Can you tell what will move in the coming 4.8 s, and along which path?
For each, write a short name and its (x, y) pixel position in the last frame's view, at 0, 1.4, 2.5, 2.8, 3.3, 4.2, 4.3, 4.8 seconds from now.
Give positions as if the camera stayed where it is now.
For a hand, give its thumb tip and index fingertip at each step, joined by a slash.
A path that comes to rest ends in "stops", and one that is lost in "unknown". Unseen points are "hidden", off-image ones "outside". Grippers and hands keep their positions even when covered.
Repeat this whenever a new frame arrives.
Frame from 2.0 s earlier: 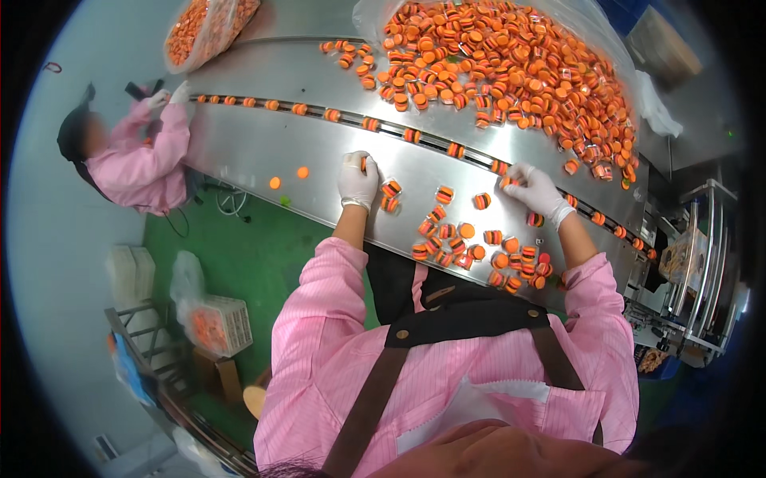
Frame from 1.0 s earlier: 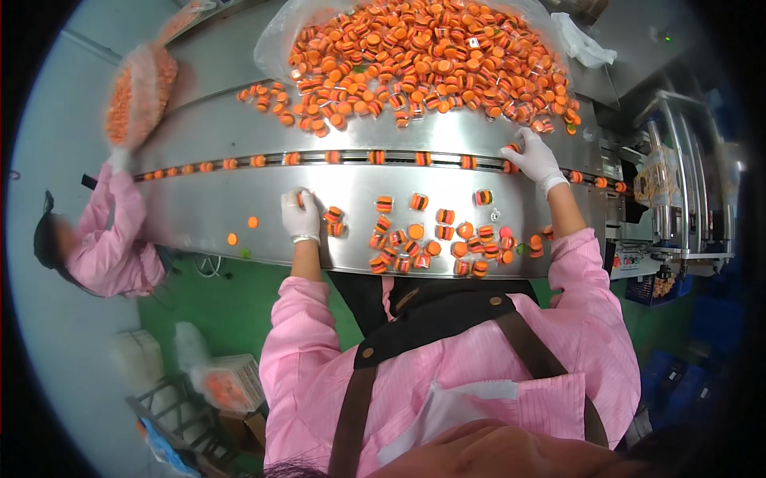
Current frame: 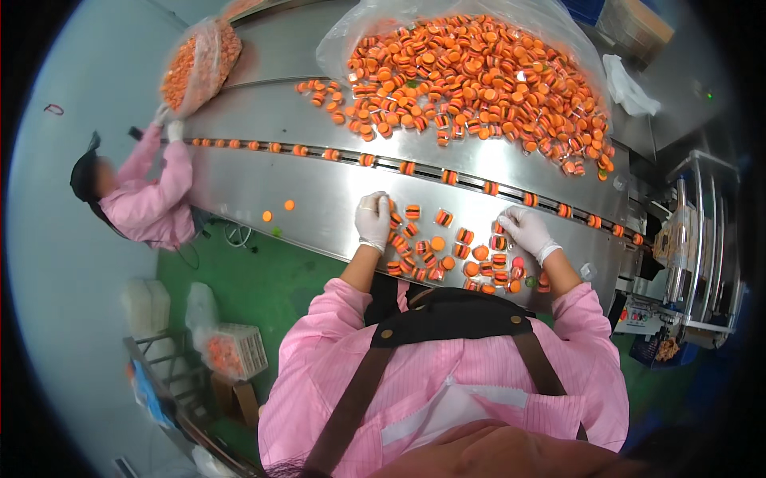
handful of orange burger-shaped candies: hidden hidden (389, 122) (389, 122) (385, 123) (395, 203) (396, 205) (384, 205)
left hand: (384, 198)/(385, 196) (425, 135)/(412, 120) (398, 132)/(378, 109) (393, 128)/(377, 111) (392, 130)/(382, 120) (402, 208)/(397, 193) (404, 212)/(398, 196) (390, 216)/(385, 198)

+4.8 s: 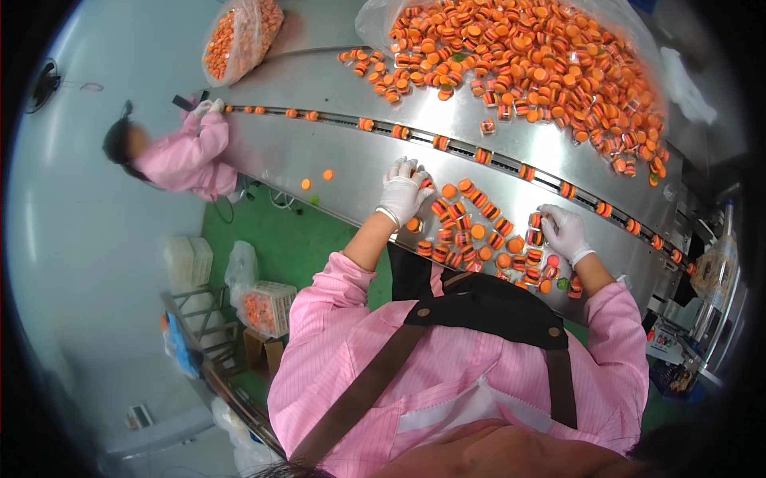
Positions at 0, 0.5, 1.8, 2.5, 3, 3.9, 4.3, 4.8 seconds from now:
orange burger-shaped candy: (536, 220) (537, 221) (539, 217) (540, 215) (540, 215) (550, 204) (553, 178) (656, 221)
left hand: (429, 193)/(425, 174) (421, 173)/(423, 161) (450, 95)/(438, 93) (418, 74)/(417, 61) (431, 87)/(430, 76) (438, 87)/(437, 73) (429, 72)/(420, 63) (420, 94)/(424, 89)
right hand: (545, 221)/(542, 210) (545, 221)/(543, 210) (544, 224)/(542, 213) (544, 223)/(541, 216) (544, 224)/(540, 216) (542, 216)/(551, 211) (547, 186)/(553, 181) (559, 195)/(564, 187)

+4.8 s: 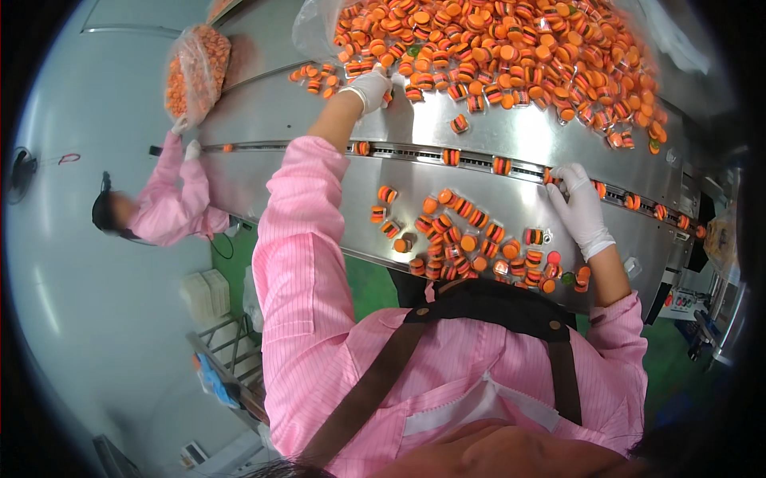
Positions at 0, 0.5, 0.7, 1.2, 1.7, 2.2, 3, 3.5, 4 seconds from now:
dark-striped burger-shaped candy: (534, 237) (534, 237) (534, 237) (534, 237) (534, 237) (531, 236) (466, 165) (494, 166) (519, 168)
orange burger-shaped candy: (494, 232) (494, 232) (494, 232) (501, 223) (585, 181) (633, 203) hidden hidden hidden
orange burger-shaped candy: hidden hidden hidden (395, 132) (443, 191) (411, 147) hidden hidden hidden
left hand: (382, 98)/(385, 91) (386, 107)/(392, 95) (391, 106)/(394, 91) (400, 138)/(412, 126) (448, 204)/(443, 187) (416, 145)/(415, 147) (435, 207)/(420, 197) (444, 153)/(424, 152) (466, 222)/(470, 204)
right hand: (551, 187)/(555, 176) (538, 201)/(540, 193) (501, 227)/(506, 213) (503, 224)/(505, 213) (587, 182)/(588, 169) (532, 240)/(529, 225) (468, 171)/(471, 161) (483, 183)/(485, 172) (487, 226)/(488, 211)

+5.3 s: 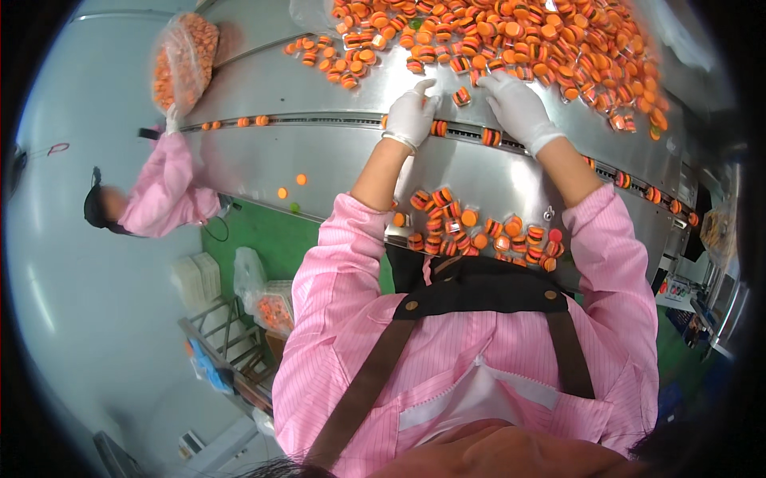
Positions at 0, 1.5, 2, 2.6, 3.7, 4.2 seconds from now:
orange burger-shaped candy: hidden (410, 64) (339, 98) (357, 120) hidden hidden
orange burger-shaped candy: hidden hidden hidden hidden (500, 92) (480, 184)
left hand: (438, 100)/(433, 90) (425, 68)/(402, 57) (350, 95)/(342, 89) (345, 100)/(332, 105) (316, 125)/(315, 120) (341, 66)/(340, 77)
right hand: (490, 99)/(482, 86) (491, 124)/(490, 111) (464, 72)/(455, 64) (499, 141)/(493, 132) (497, 98)/(499, 90) (476, 193)/(478, 183)

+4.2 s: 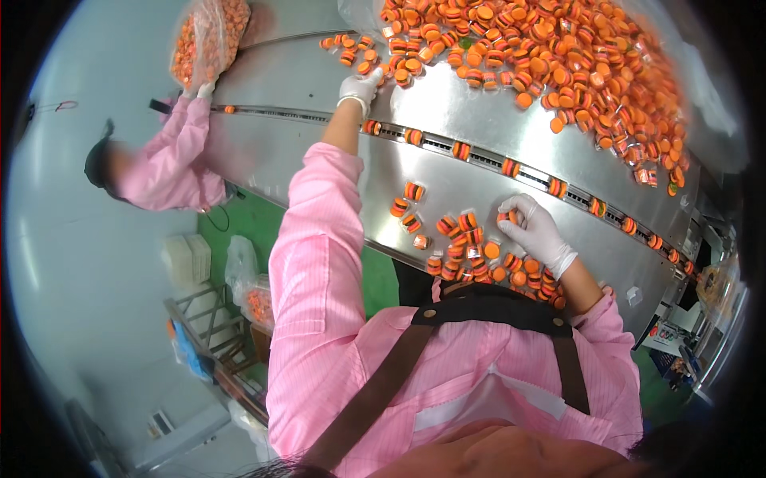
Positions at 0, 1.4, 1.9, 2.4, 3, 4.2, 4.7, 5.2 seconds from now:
orange burger-shaped candy: (414, 191) (414, 191) (414, 191) (412, 176) (410, 131) hidden hidden hidden
orange burger-shaped candy: (399, 207) (399, 207) (399, 207) (399, 207) (399, 207) (418, 182) (467, 150) (493, 159)
orange burger-shaped candy: (507, 217) (510, 232) (471, 155) (531, 176) (531, 176) hidden hidden hidden
orange burger-shaped candy: (381, 79) (379, 108) (395, 132) (433, 140) (433, 140) hidden hidden hidden
left hand: (379, 71)/(375, 82) (382, 102)/(379, 105) (402, 147)/(392, 136) (410, 183)/(406, 171) (404, 138)/(393, 134) (418, 182)/(409, 176) (459, 143)/(447, 140) (445, 233)/(446, 208)
right hand: (502, 225)/(505, 215) (508, 238)/(509, 229) (471, 155)/(476, 150) (472, 201)/(470, 190) (463, 170)/(463, 160) (526, 159)/(522, 156) (506, 215)/(502, 202) (480, 225)/(478, 214)

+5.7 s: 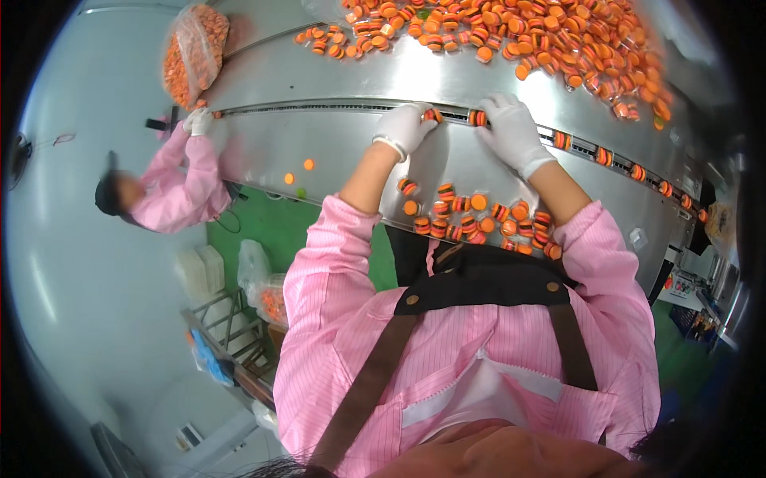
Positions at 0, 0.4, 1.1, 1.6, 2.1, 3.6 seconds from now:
orange burger-shaped candy: (431, 116) (469, 117) hidden hidden hidden hidden
orange burger-shaped candy: hidden hidden (478, 200) (483, 127) (503, 127) hidden
orange burger-shaped candy: hidden hidden hidden (531, 168) (570, 145) hidden
left hand: (435, 126)/(429, 115) (464, 127)/(454, 114) (480, 211)/(466, 197) (483, 133)/(472, 124) (493, 56)/(460, 56) (470, 73)/(460, 56)
right hand: (486, 122)/(492, 107) (540, 132)/(558, 130) (523, 218)/(515, 202) (528, 179)/(531, 161) (576, 141)/(582, 126) (617, 117)/(627, 108)

